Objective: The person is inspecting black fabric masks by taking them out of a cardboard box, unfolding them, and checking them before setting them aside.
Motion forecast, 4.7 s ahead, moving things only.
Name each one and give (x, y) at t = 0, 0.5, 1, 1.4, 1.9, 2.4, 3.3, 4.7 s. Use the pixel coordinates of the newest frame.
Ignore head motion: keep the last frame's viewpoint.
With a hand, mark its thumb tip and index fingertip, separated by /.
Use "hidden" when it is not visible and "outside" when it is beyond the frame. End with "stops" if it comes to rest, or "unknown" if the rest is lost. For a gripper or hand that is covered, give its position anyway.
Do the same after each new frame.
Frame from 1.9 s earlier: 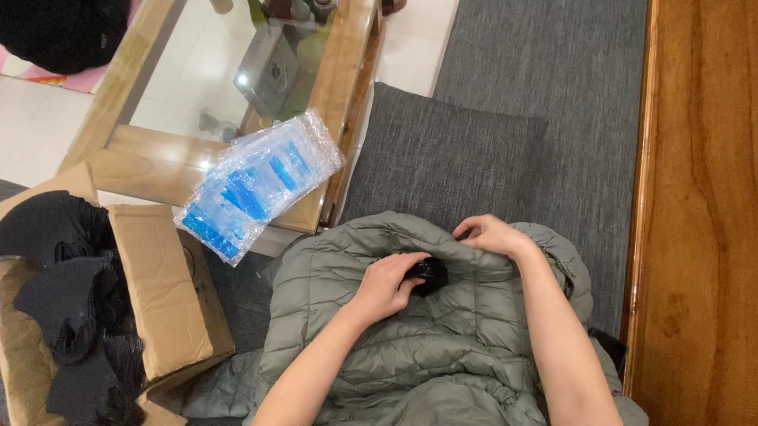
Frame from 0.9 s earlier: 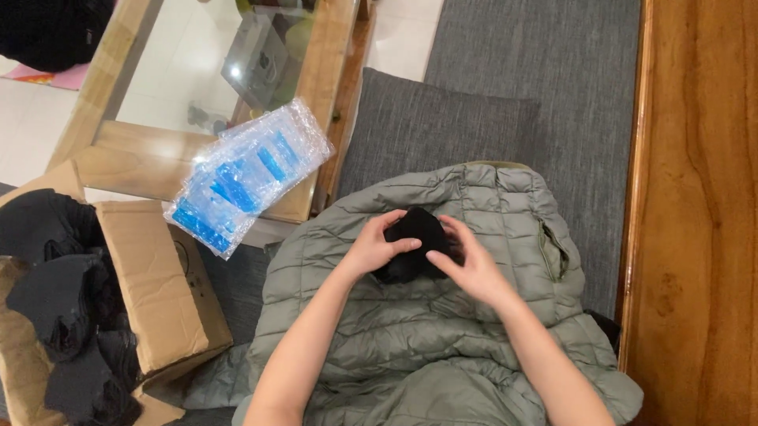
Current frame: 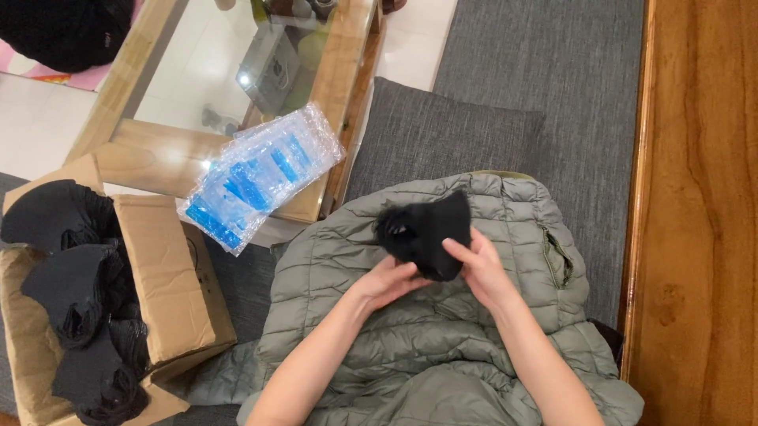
stack of black fabric masks: (426, 234) (410, 236) (408, 238) (400, 238) (361, 216) (363, 217) (370, 219) (388, 230)
green puffer jacket: (437, 311) (437, 311) (437, 311) (437, 311) (437, 311) (431, 309) (432, 295) (429, 301)
black fabric mask: hidden hidden (393, 239) (426, 235) (428, 251) (408, 234) stops
left hand: (421, 266)/(426, 238) (415, 242)/(397, 234) (417, 242)/(394, 237) (418, 251)/(402, 233) (373, 227)/(352, 213) (376, 227)/(348, 216) (384, 229)/(356, 222) (404, 243)/(380, 226)
right hand: (443, 241)/(444, 222) (436, 238)/(444, 213) (433, 239)/(435, 232) (468, 238)/(472, 232) (454, 252)/(463, 245) (404, 208)/(405, 186) (426, 179)/(421, 159) (421, 241)/(428, 222)

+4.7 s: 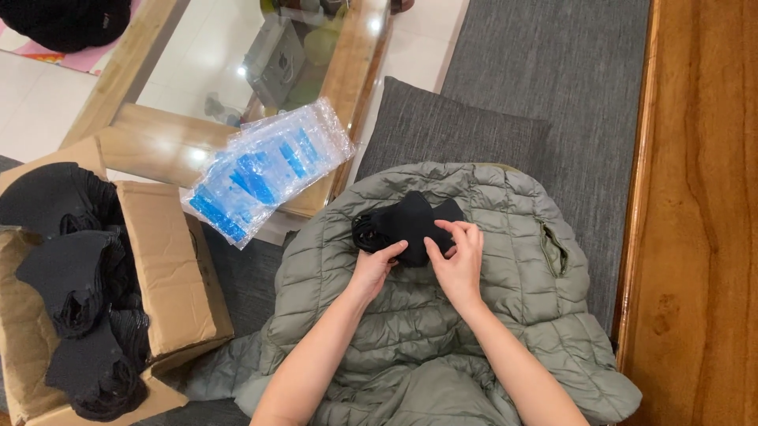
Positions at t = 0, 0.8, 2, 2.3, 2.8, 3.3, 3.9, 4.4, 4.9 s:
stack of black fabric masks: (397, 228) (393, 228) (396, 228) (396, 227) (386, 227) (372, 216) (382, 221) (388, 246) (385, 225)
black fabric mask: hidden hidden hidden (415, 226) (435, 216) (439, 231) (441, 232) (442, 250) (439, 252)
left hand: (412, 242)/(387, 225) (408, 241)/(387, 225) (412, 242)/(387, 223) (414, 242)/(386, 221) (407, 243)/(389, 223) (391, 229)/(369, 211) (401, 236)/(370, 215) (407, 260)/(368, 245) (407, 239)/(371, 222)
right hand: (429, 241)/(437, 223) (423, 242)/(432, 226) (427, 239)/(432, 226) (426, 238)/(434, 230) (453, 231)/(458, 226) (455, 240)/(463, 236) (447, 243)/(464, 230) (445, 265)/(462, 250) (485, 232)/(493, 213)

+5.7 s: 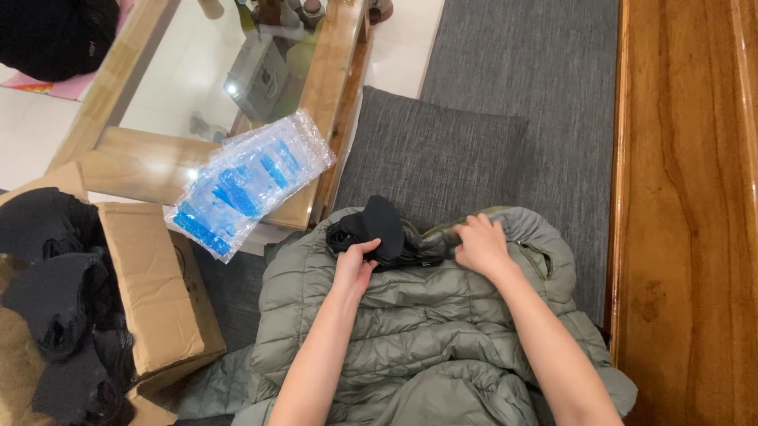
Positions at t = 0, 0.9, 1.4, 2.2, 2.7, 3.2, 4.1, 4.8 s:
stack of black fabric masks: (368, 231) (350, 226) (353, 223) (346, 220) (335, 215) (348, 216) (373, 215) (368, 224)
grey cushion: (434, 164) (434, 164) (434, 164) (434, 164) (434, 170) (424, 179) stops
black fabric mask: (423, 250) (419, 177) stops
left hand: (387, 238)/(355, 238) (366, 231)/(343, 233) (369, 229)/(342, 237) (363, 226)/(337, 241) (352, 215)/(324, 217) (365, 221)/(331, 222) (385, 226)/(357, 212) (391, 229)/(368, 214)
right hand: (459, 248)/(455, 239) (448, 208)/(420, 172) (411, 268)/(425, 274) (444, 251)/(454, 253) (383, 231)/(380, 212) (396, 250)/(392, 245) (417, 207)/(421, 190) (403, 219)/(400, 215)

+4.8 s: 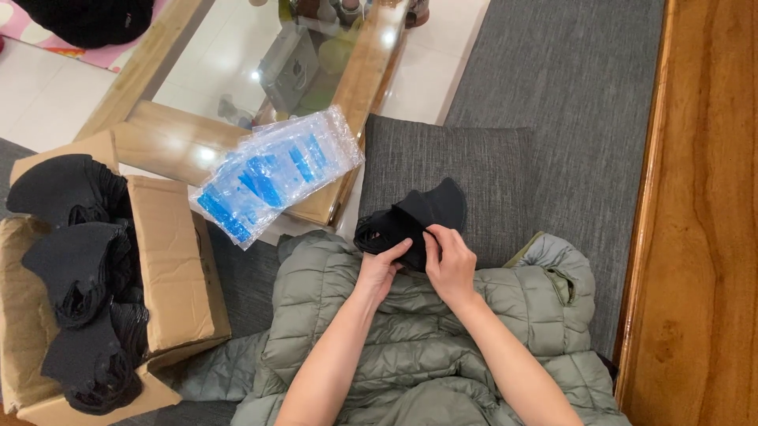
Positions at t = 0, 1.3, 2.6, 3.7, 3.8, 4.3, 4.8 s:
stack of black fabric masks: (388, 233) (376, 223) (388, 227) (388, 234) (390, 240) (371, 225) (383, 226)
black fabric mask: (413, 219) (440, 211) (444, 203) (444, 203) (444, 203) hidden hidden
black fabric mask: hidden hidden hidden (407, 228) (410, 224) (439, 208) (441, 207)
left hand: (412, 241)/(389, 222) (386, 230)/(364, 221) (400, 233)/(377, 221) (412, 244)/(388, 226) (414, 243)/(389, 226) (391, 233)/(363, 222) (399, 235)/(375, 220)
right hand: (428, 234)/(426, 229) (457, 216)/(465, 211) (441, 225)/(438, 215) (424, 237)/(423, 230) (433, 235)/(436, 228) (459, 219)/(461, 216) (454, 221)/(466, 210)

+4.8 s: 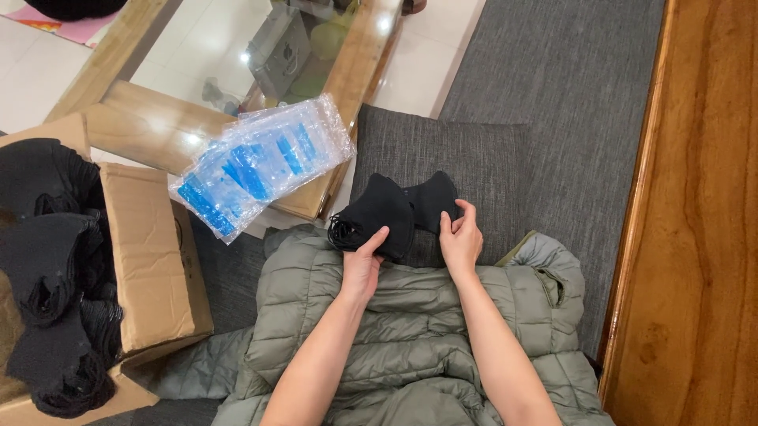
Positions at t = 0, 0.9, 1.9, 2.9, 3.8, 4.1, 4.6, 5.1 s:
stack of black fabric masks: (374, 219) (389, 224) (379, 232) (366, 220) (377, 217) (387, 223) (392, 228) (390, 229)
black fabric mask: hidden hidden (396, 218) (433, 200) (435, 203) (441, 193) stops
left hand: (390, 229)/(366, 212) (406, 235)/(377, 216) (408, 243)/(381, 223) (386, 229)/(352, 222) (392, 227)/(366, 212) (406, 236)/(376, 218) (413, 243)/(382, 219) (412, 242)/(382, 219)
right hand: (446, 216)/(458, 204) (433, 213)/(432, 199) (416, 229)/(416, 226) (452, 215)/(454, 217) (445, 221)/(456, 212) (447, 216)/(443, 211) (428, 220)/(436, 198) (427, 224)/(435, 207)

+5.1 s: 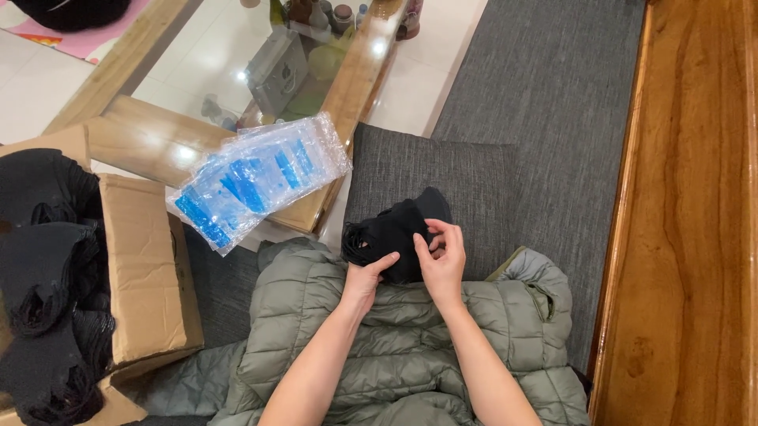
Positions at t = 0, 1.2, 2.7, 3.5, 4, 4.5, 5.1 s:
stack of black fabric masks: (384, 241) (351, 228) (370, 229) (391, 245) (370, 240) stops
black fabric mask: (406, 231) (424, 218) (427, 216) (431, 208) (431, 208) (431, 208) hidden
black fabric mask: hidden hidden hidden hidden (389, 230) (430, 209) (426, 217)
left hand: (405, 254)/(376, 232) (372, 241)/(350, 229) (388, 243)/(363, 226) (411, 265)/(389, 236) (405, 251)/(381, 232) (384, 241)/(358, 228) (386, 242)/(359, 228)
right hand: (420, 236)/(427, 220) (439, 226)/(443, 226) (440, 224)/(453, 215) (428, 227)/(430, 208) (410, 246)/(407, 238) (446, 230)/(444, 227) (439, 234)/(451, 221)

